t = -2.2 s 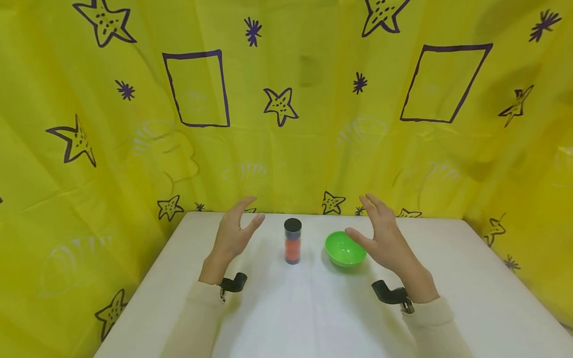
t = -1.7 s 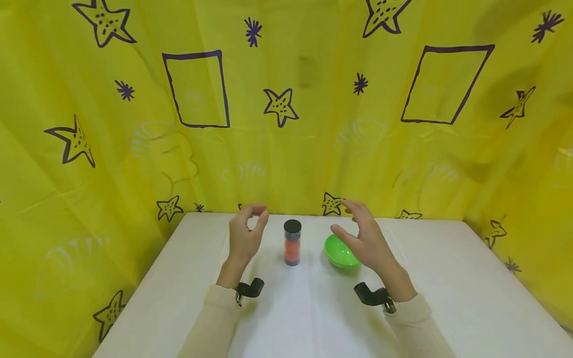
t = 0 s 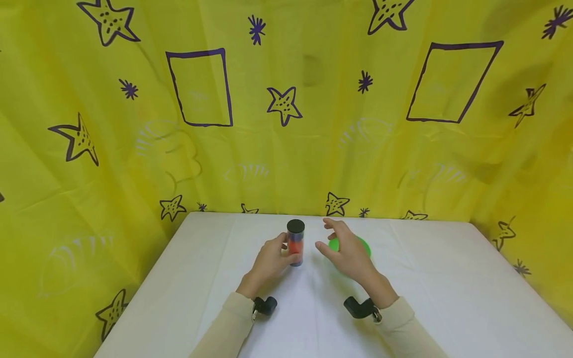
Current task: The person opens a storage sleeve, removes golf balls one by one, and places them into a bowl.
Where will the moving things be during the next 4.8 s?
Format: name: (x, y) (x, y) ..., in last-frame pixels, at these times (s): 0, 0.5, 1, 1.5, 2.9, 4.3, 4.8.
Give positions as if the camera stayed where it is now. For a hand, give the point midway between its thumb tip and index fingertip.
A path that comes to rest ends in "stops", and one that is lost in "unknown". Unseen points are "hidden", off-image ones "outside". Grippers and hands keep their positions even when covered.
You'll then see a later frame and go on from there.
clear plastic tube: (295, 246) (299, 247) (304, 247) (306, 241) (306, 242) (306, 248) (304, 247)
black round lid: (295, 226) (300, 231) (314, 238) (322, 235) stops
blue golf ball: (295, 237) (300, 241) (306, 245) (311, 238) (317, 238) (316, 243) (314, 243)
orange golf ball: (295, 258) (295, 257) (295, 255) (292, 247) (291, 246) (290, 252) (288, 252)
left hand: (301, 249) (305, 250) (308, 251) (309, 246) (310, 247) (311, 257) (309, 256)

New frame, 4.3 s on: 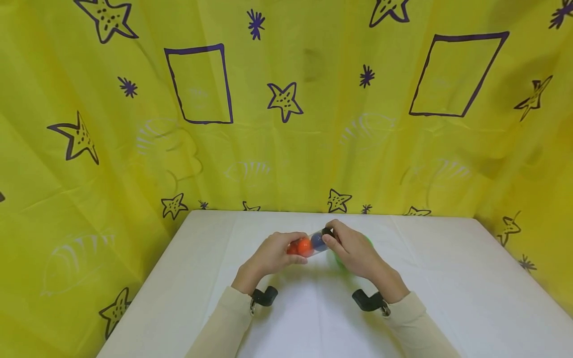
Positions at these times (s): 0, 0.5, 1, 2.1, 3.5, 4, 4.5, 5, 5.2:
clear plastic tube: (308, 246) (306, 244) (305, 239) (289, 231) hidden (287, 229) (289, 231) stops
black round lid: (329, 236) (328, 232) (331, 227) (319, 248) (310, 271) (309, 276) stops
blue golf ball: (318, 241) (316, 240) (313, 236) (298, 226) hidden (295, 225) (298, 228) stops
orange golf ball: (304, 247) (302, 247) (300, 242) (284, 233) hidden (281, 232) (284, 233) stops
orange golf ball: (292, 250) (290, 250) (288, 246) (273, 237) hidden (270, 235) stops
left hand: (313, 254) (311, 254) (307, 249) (292, 237) unknown
right hand: (327, 236) (329, 231) (331, 228) (319, 253) (312, 272) (312, 277) (311, 279) (311, 263) (316, 253)

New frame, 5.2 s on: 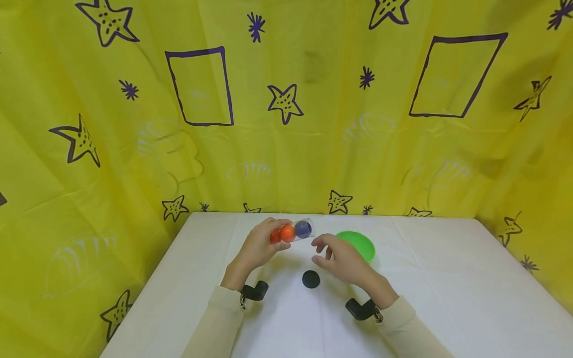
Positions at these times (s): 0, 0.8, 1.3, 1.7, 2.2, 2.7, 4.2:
blue golf ball: (303, 230) (309, 232) (309, 233) (309, 233) (308, 234) (311, 234) (325, 235)
orange golf ball: (287, 233) (292, 232) (292, 232) (292, 231) (291, 231) (294, 231) (306, 233)
orange golf ball: (275, 236) (278, 234) (279, 233) (279, 232) (278, 231) (280, 231) (289, 231)
right hand: (317, 254) (326, 237) (326, 237) (324, 238) (322, 239) (322, 240) (327, 238)

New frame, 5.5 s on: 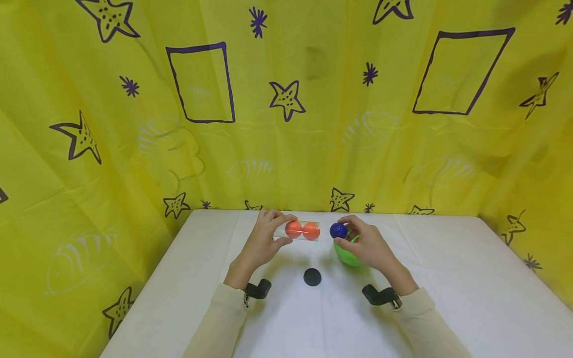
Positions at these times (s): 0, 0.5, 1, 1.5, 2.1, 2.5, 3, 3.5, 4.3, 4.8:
blue golf ball: (338, 231) (351, 230) (359, 233) (358, 237) (357, 241) (354, 246) stops
orange golf ball: (311, 231) (310, 230) (310, 230) (310, 231) (310, 230) (310, 230) (311, 231) (313, 231) (320, 234) (322, 234)
right hand: (342, 234) (353, 231) (361, 233) (361, 237) (360, 243) (361, 240) (363, 233) (346, 234) (328, 239) (330, 238)

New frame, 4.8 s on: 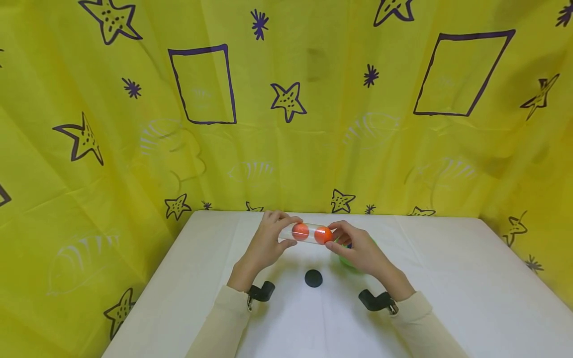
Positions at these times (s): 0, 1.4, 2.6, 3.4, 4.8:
orange golf ball: (323, 235) (330, 237) (351, 232) (366, 235) (365, 252)
right hand: (331, 239) (332, 241) (355, 235) (371, 238) (372, 248)

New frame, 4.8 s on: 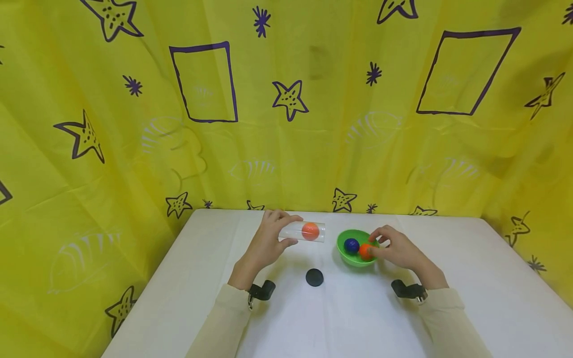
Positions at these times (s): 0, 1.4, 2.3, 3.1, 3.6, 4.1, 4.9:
orange golf ball: (310, 231) (312, 233) (315, 234) (328, 236) (330, 236) (332, 235) (342, 231)
right hand: (374, 247) (348, 238) (333, 240) (333, 240) (335, 241) (335, 241) (345, 235)

